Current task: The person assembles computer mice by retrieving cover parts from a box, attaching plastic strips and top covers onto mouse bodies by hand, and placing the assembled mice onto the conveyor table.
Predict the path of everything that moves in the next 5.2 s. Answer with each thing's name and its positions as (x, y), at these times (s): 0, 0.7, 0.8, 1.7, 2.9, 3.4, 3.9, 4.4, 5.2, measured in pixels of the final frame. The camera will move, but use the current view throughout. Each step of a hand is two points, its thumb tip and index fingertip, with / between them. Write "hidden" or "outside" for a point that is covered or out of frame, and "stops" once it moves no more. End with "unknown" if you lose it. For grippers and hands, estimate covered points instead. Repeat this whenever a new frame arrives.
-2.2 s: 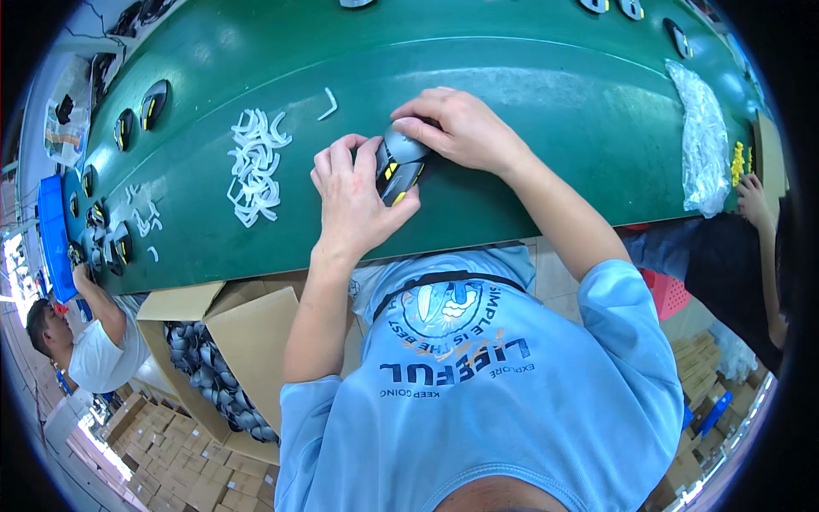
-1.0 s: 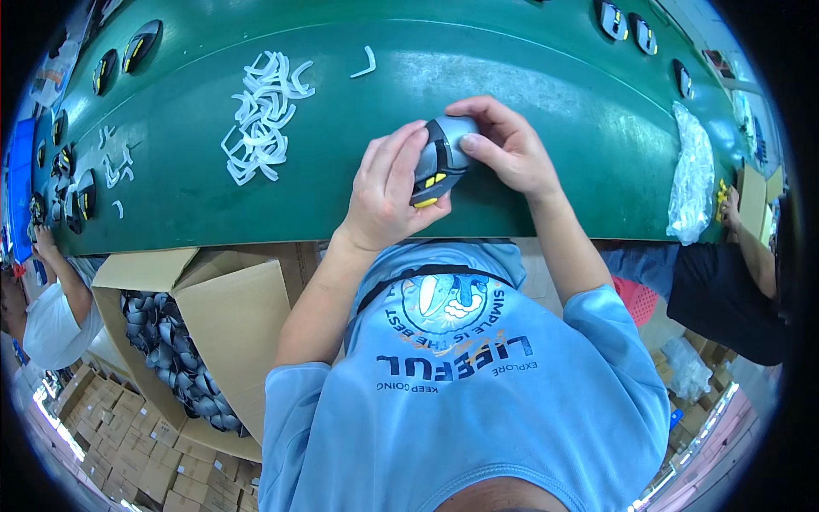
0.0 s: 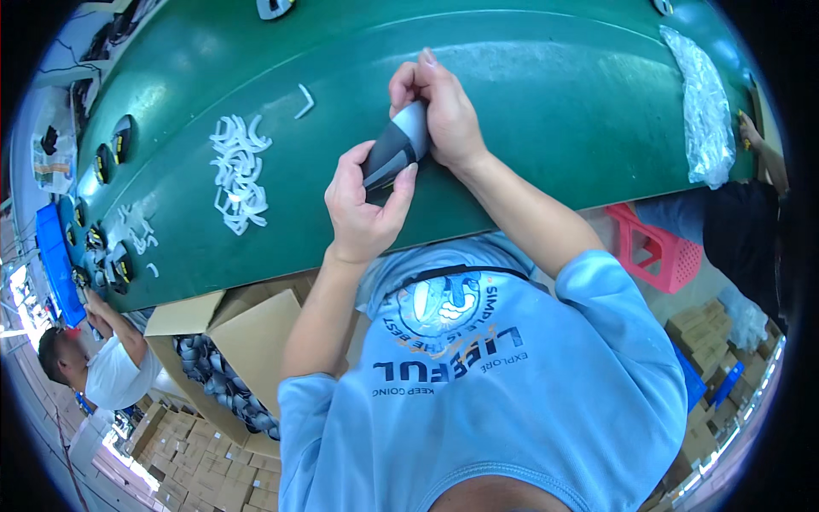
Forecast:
black and yellow mouse with grey cover: (395, 146) (347, 158) (343, 157) (346, 144) (348, 149) (232, 106) (127, 136) stops
black and yellow mouse body: (274, 5) (274, 5) (274, 5) (274, 5) (274, 5) (274, 5) (218, 21) (330, 105) (335, 163)
translucent curved plastic strip: (308, 102) (308, 102) (308, 102) (308, 102) (308, 102) (308, 102) (334, 96) (369, 89) (355, 164)
left hand: (411, 173)/(379, 144) (319, 159)/(349, 142) (322, 159)/(343, 142) (361, 170)/(322, 137) (354, 164)/(304, 131) (261, 110)/(231, 111) (225, 19)/(187, 47) (360, 120)/(323, 95) (373, 157)/(337, 147)
right hand: (423, 53)/(397, 99) (380, 144)/(354, 117) (377, 148)/(352, 117) (356, 191)/(372, 143) (351, 181)/(371, 141) (354, 121)/(349, 80) (322, 88)/(328, 83) (399, 86)/(390, 85) (371, 149)/(363, 142)

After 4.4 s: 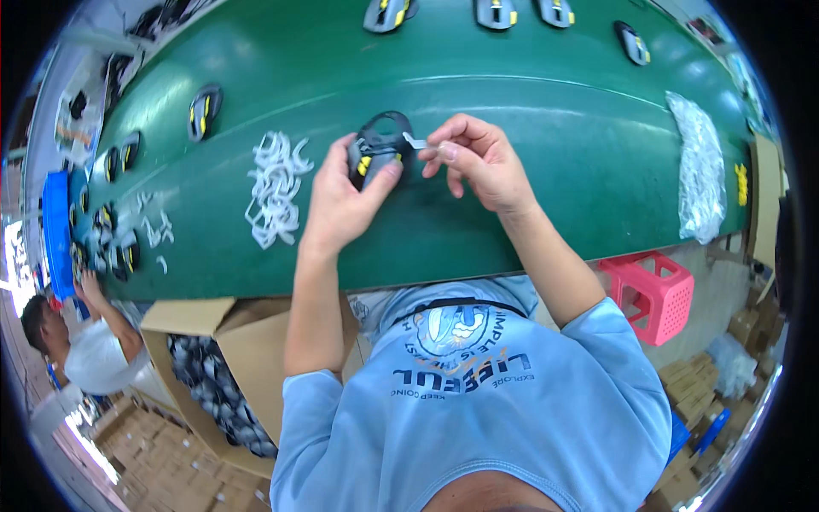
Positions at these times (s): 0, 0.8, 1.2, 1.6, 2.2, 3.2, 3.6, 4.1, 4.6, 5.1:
black and yellow mouse body: (379, 150) (371, 204) (371, 197) (369, 201) (370, 200) (381, 197) (378, 198) (387, 193) (399, 192) (390, 199)
translucent curved plastic strip: (415, 142) (388, 205) (394, 210) (401, 174) (371, 180) (383, 181) (383, 183) hidden hidden hidden
left hand: (395, 166)/(362, 136) (401, 201)/(367, 187) (395, 196)/(363, 184) (398, 190)/(369, 186) (401, 192)/(371, 184) (409, 197)/(377, 176) (403, 198)/(374, 178) (339, 186)/(345, 177) (366, 181)/(362, 159) (373, 179)/(377, 177)
right hand: (438, 143)/(429, 140) (402, 194)/(396, 186) (411, 200)/(396, 192) (417, 168)/(407, 159) (394, 170)/(393, 159) (411, 178)/(396, 170) (406, 184)/(400, 177) (378, 199)/(373, 155) (403, 190)/(394, 163) (404, 182)/(396, 162)

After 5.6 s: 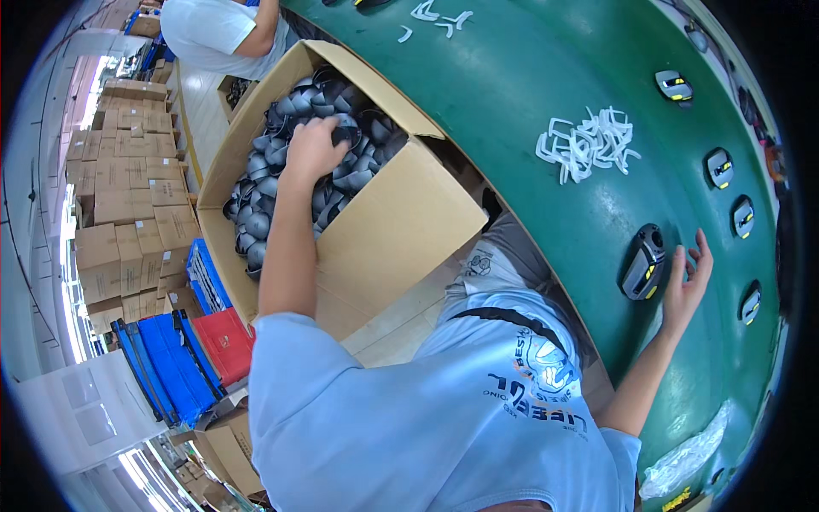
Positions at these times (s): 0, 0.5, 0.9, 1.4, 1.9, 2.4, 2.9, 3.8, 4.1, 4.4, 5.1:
black and yellow mouse body: (644, 261) (644, 261) (644, 261) (648, 269) (650, 268) (641, 271) (647, 275) (657, 294) (653, 282) (631, 210) (617, 193)
grey mouse top cover: (343, 133) (383, 111) (631, 257) (679, 285) (675, 269) (680, 257) (650, 263) (645, 285) (647, 266) (678, 221) (661, 206)
left hand: (344, 129)/(338, 123) (362, 110)/(382, 121) (614, 267)/(614, 239) (625, 290)/(650, 237) (625, 270)/(656, 237) (622, 288)/(636, 232) (620, 283)/(648, 232) (620, 293)/(633, 267) (631, 289)/(634, 263) (643, 186)/(639, 180) (628, 164)/(633, 164)
right hand: (684, 246)/(697, 231) (673, 284)/(670, 270) (639, 272)/(634, 255) (681, 305)/(677, 295) (676, 290)/(685, 284) (677, 267)/(688, 242) (644, 281)/(659, 255) (688, 279)/(649, 278) (678, 259)/(654, 251) (676, 240)/(669, 223) (659, 227)/(649, 212)

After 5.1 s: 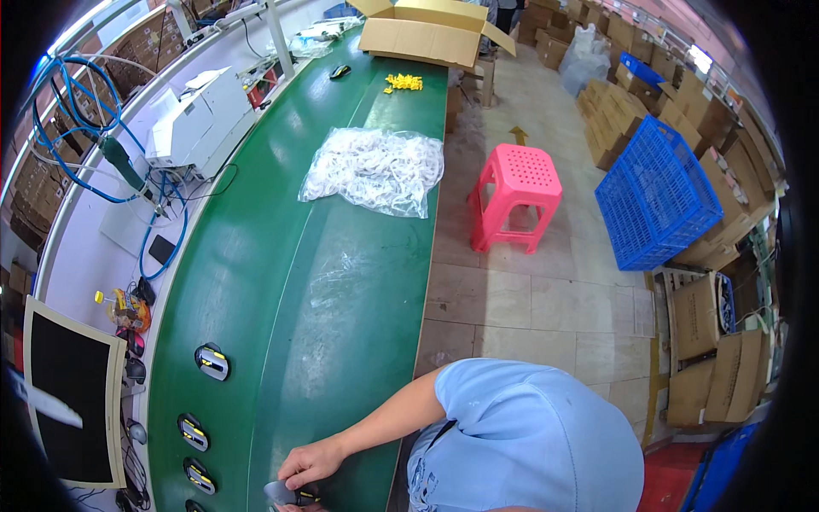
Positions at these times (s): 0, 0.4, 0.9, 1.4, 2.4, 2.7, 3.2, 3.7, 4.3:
black and yellow mouse body: (305, 497) (294, 492) (301, 481) (291, 488) outside stops
black and yellow mouse body: (195, 507) (195, 507) (195, 507) (195, 507) (197, 503) outside outside (311, 498) (322, 491)
grey mouse top cover: (280, 492) (293, 479) (304, 471) (299, 465) hidden hidden hidden hidden hidden
translucent curved plastic strip: hidden hidden hidden hidden hidden (279, 511) (284, 496) (305, 494) (294, 486)
left hand: (283, 508)/(276, 488) (307, 485)/(281, 488) (318, 474)/(289, 482) (312, 474)/(281, 484) (197, 496)/(196, 511) outside outside (307, 490)/(310, 490) (308, 490)/(315, 482)
right hand: (292, 487)/(292, 489) (309, 493)/(294, 474) (319, 484)/(300, 469) (316, 480)/(298, 458) (298, 468)/(294, 463) (301, 488)/(299, 484) (277, 489)/(270, 484) (314, 490)/(305, 485) (308, 476)/(297, 477)

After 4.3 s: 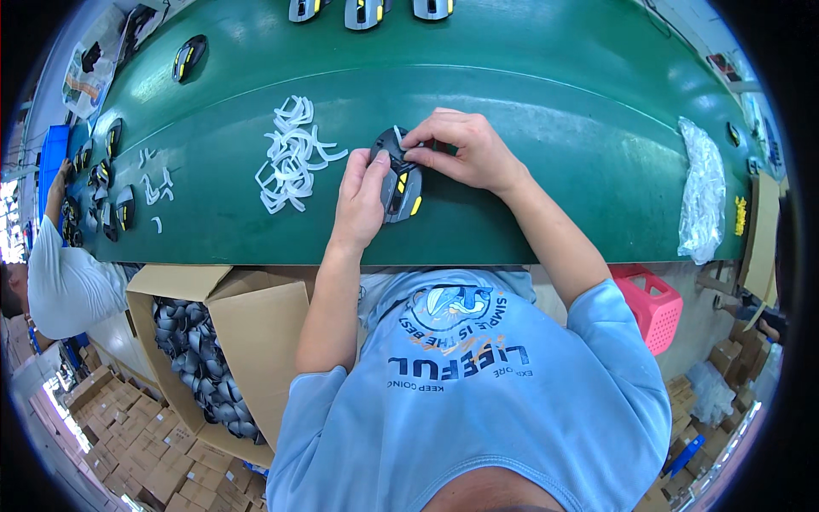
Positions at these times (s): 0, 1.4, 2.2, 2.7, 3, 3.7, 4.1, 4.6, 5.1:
black and yellow mouse body: (397, 175) (393, 175) (415, 138) (415, 138) (415, 138) (409, 143) (396, 148) (412, 179) (422, 177)
grey mouse top cover: hidden hidden (199, 316) (319, 217) (473, 136) (478, 140) (474, 141) (418, 165) (435, 158)
left hand: (379, 152)/(390, 158) (370, 155)/(380, 163) (205, 315)/(205, 315) (284, 223)/(303, 229) (411, 142)/(376, 125) (424, 161)/(386, 118) (423, 168)/(377, 123) (443, 194)/(401, 148) (438, 201)/(404, 144)
right hand: (415, 151)/(410, 136) (396, 163)/(388, 146) (473, 92)/(466, 69) (347, 210)/(321, 178) (491, 138)/(482, 113) (492, 143)/(500, 155) (477, 144)/(476, 123) (424, 168)/(423, 135) (442, 182)/(446, 142)

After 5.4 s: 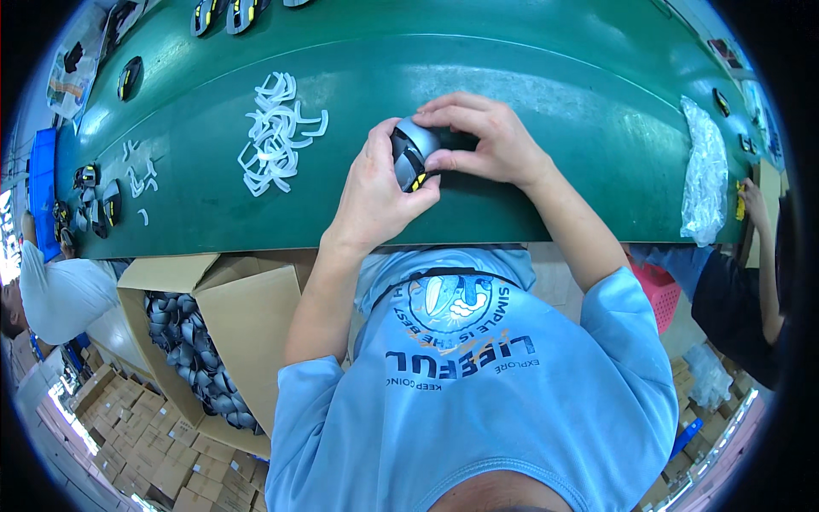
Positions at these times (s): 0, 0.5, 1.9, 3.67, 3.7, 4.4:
black and yellow mouse body: (413, 156) (423, 156) (470, 144) (394, 59) (389, 33) outside
grey mouse top cover: (418, 138) (429, 141) (487, 129) (401, 36) (396, 12) hidden
left hand: (432, 179)/(396, 122) (439, 180)/(398, 130) (486, 177)/(460, 160) (393, 53)/(371, 48) (386, 19)/(368, 28) (414, 205)/(391, 181)
right hand: (434, 162)/(422, 121) (435, 161)/(440, 122) (522, 75)/(497, 113) (429, 95)/(446, 50) (442, 77)/(464, 33) (443, 70)/(431, 64)

